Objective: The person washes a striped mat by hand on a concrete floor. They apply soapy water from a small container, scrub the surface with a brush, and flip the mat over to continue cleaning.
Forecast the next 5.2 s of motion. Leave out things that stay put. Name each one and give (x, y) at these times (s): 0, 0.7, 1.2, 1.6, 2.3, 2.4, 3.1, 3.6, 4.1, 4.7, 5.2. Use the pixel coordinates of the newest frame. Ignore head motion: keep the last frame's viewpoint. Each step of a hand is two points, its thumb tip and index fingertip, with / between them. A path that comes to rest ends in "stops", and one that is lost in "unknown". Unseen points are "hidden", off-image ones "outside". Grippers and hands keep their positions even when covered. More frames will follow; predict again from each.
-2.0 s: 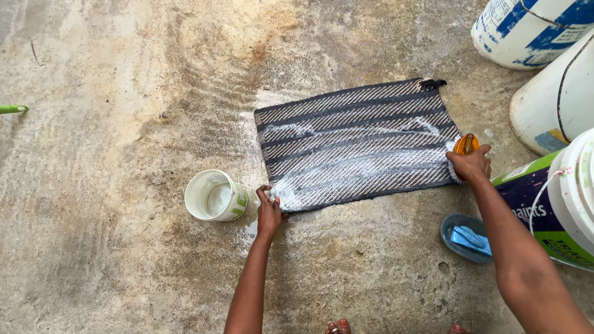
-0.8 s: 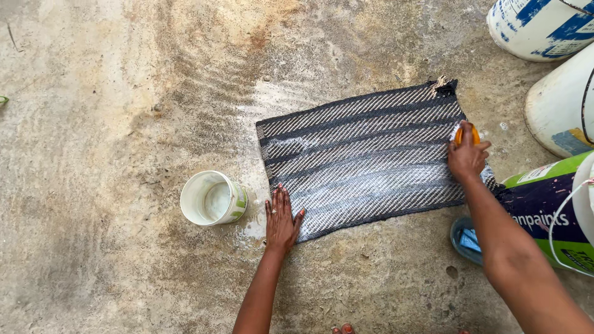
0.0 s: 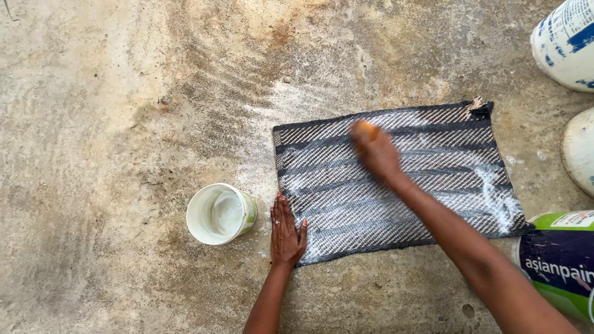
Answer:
orange scrub brush: (366, 133) (290, 164) (289, 156) (489, 113) (484, 112) (472, 114) (482, 117) (374, 123) (318, 171) (409, 152) (510, 168)
right hand: (358, 145)/(350, 131) (292, 174)/(275, 168) (292, 166)/(277, 158) (464, 117)/(479, 100) (459, 112)/(464, 100) (454, 117)/(467, 95) (462, 123)/(476, 106) (368, 121)/(369, 130) (317, 184)/(300, 172) (400, 161)/(402, 141) (481, 165)/(499, 150)

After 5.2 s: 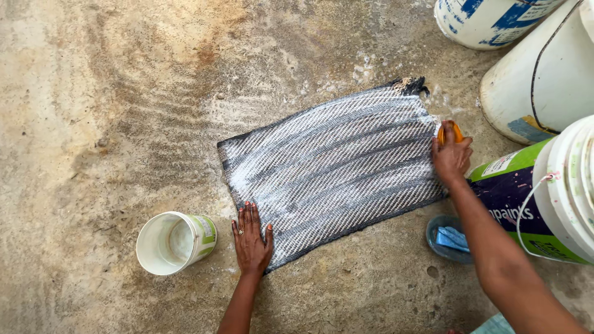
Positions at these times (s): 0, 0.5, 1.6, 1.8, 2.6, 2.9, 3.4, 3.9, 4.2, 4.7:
striped woven mat: (336, 171) (336, 171) (336, 171) (336, 171) (336, 171) (336, 171) (336, 171) (336, 171) (337, 162) (330, 146)
orange scrub brush: (449, 136) (373, 161) (252, 180) (297, 127) (241, 194) (255, 132) (425, 97) (337, 162) (445, 150) (436, 87)
left hand: (271, 226)/(253, 206) (271, 225)/(252, 204) (268, 224)/(242, 210) (264, 224)/(239, 210) (260, 225)/(239, 211) (260, 225)/(239, 211) (259, 226)/(242, 208) (257, 228)/(239, 216) (263, 236)/(238, 234) (232, 155)/(222, 153)
right hand: (425, 138)/(437, 122) (366, 164)/(365, 170) (262, 180)/(245, 175) (291, 139)/(282, 128) (242, 196)/(225, 196) (258, 144)/(242, 135) (408, 106)/(412, 88) (333, 167)/(324, 157) (434, 153)/(464, 151) (435, 83)/(439, 89)

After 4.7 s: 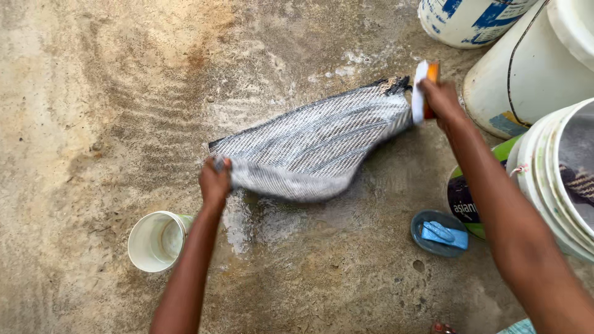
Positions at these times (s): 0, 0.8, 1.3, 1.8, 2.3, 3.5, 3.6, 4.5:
striped woven mat: (320, 148) (301, 147) (308, 146) stops
orange scrub brush: (426, 88) (415, 141) (315, 176) (268, 213) (401, 131) (361, 63) (376, 61) (424, 131)
left hand: (226, 160)/(217, 158) (225, 226)/(226, 225) (266, 224)/(253, 203) (271, 222)/(256, 202) (310, 191)/(289, 152) (332, 191)/(304, 145) (333, 191)/(304, 145) (268, 241)/(262, 216)
right hand: (425, 84)/(430, 90) (399, 138)/(427, 123) (311, 181)/(308, 177) (281, 212)/(261, 201) (386, 138)/(394, 120) (350, 73)/(351, 62) (367, 72)/(372, 56) (408, 139)/(415, 115)

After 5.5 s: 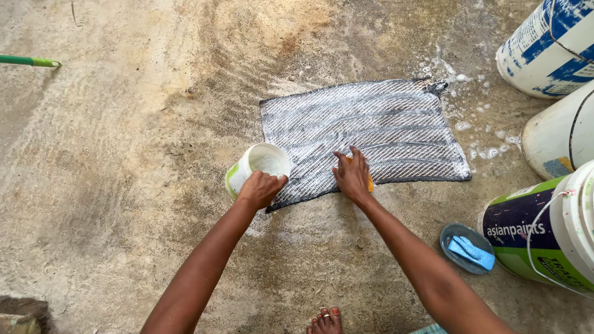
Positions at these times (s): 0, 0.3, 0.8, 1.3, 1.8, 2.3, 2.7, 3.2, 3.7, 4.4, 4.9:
orange scrub brush: (360, 175) (360, 171) (360, 171) (360, 171) (355, 164) (307, 137) (286, 151) (292, 164) (289, 181) (318, 169) (299, 187)
small white and green plastic container: (257, 172) (242, 165) (220, 179) stops
left hand: (268, 182)/(275, 177) (252, 182)/(258, 162) (272, 202)/(281, 179) (300, 228)/(289, 201) (298, 223)/(290, 199) (300, 225)/(291, 202) (299, 224)/(290, 209) (297, 223)/(290, 202) stops
right hand: (333, 168)/(335, 154) (297, 127)/(293, 137) (306, 129)/(310, 146) (302, 199)/(303, 178) (350, 178)/(358, 156) (299, 159)/(291, 145) (295, 171)/(282, 158) (299, 186)/(283, 173) (304, 183)/(285, 173) (323, 187)/(316, 170) (305, 196)/(304, 187)

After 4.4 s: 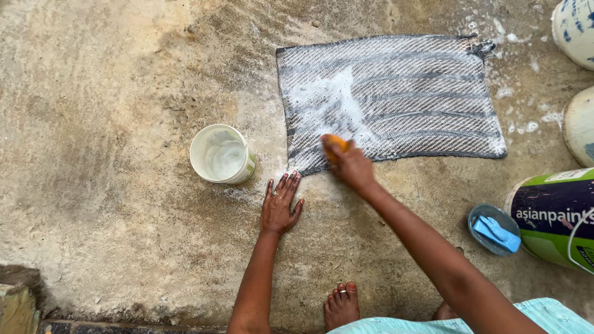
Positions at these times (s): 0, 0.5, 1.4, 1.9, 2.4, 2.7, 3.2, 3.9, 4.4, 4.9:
orange scrub brush: (336, 148) (314, 169) (457, 143) (368, 140) (301, 158) (454, 122) (348, 151) (384, 149) (310, 177) (354, 142)
right hand: (335, 162)/(328, 143) (316, 173)/(315, 162) (431, 147)/(450, 125) (365, 145)/(364, 138) (307, 158)/(296, 146) (431, 127)/(447, 105) (345, 158)/(339, 140) (377, 157)/(381, 138) (319, 183)/(304, 165) (346, 149)/(343, 134)

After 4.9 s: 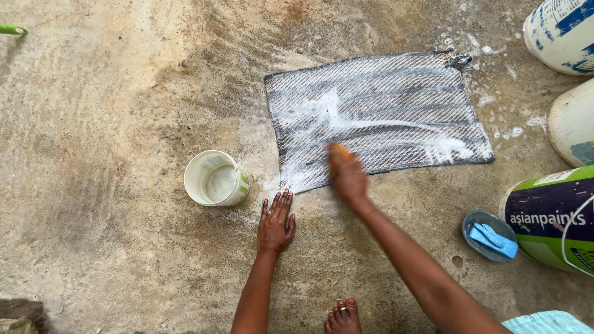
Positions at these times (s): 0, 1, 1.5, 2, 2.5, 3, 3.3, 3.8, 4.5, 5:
striped woven mat: (374, 117) (374, 117) (374, 117) (371, 119) (375, 123) (380, 146) stops
orange scrub brush: (339, 157) (388, 114) (296, 167) (478, 146) (499, 137) (316, 145) (413, 126) (297, 143) (312, 130) (315, 149)
left hand: (293, 215)/(289, 195) (291, 218)/(288, 196) (291, 216)/(286, 196) (295, 183)/(277, 178) (290, 187)/(289, 177) (321, 208)/(298, 175) (315, 218)/(292, 180) (315, 222)/(294, 181) (315, 224)/(295, 182) (319, 222)/(297, 181)
right hand: (334, 165)/(331, 150) (378, 127)/(380, 106) (306, 171)/(293, 157) (466, 140)/(494, 142) (482, 145)/(519, 140) (306, 156)/(299, 147) (406, 127)/(412, 131) (300, 147)/(294, 135) (316, 130)/(311, 128) (319, 153)/(318, 145)

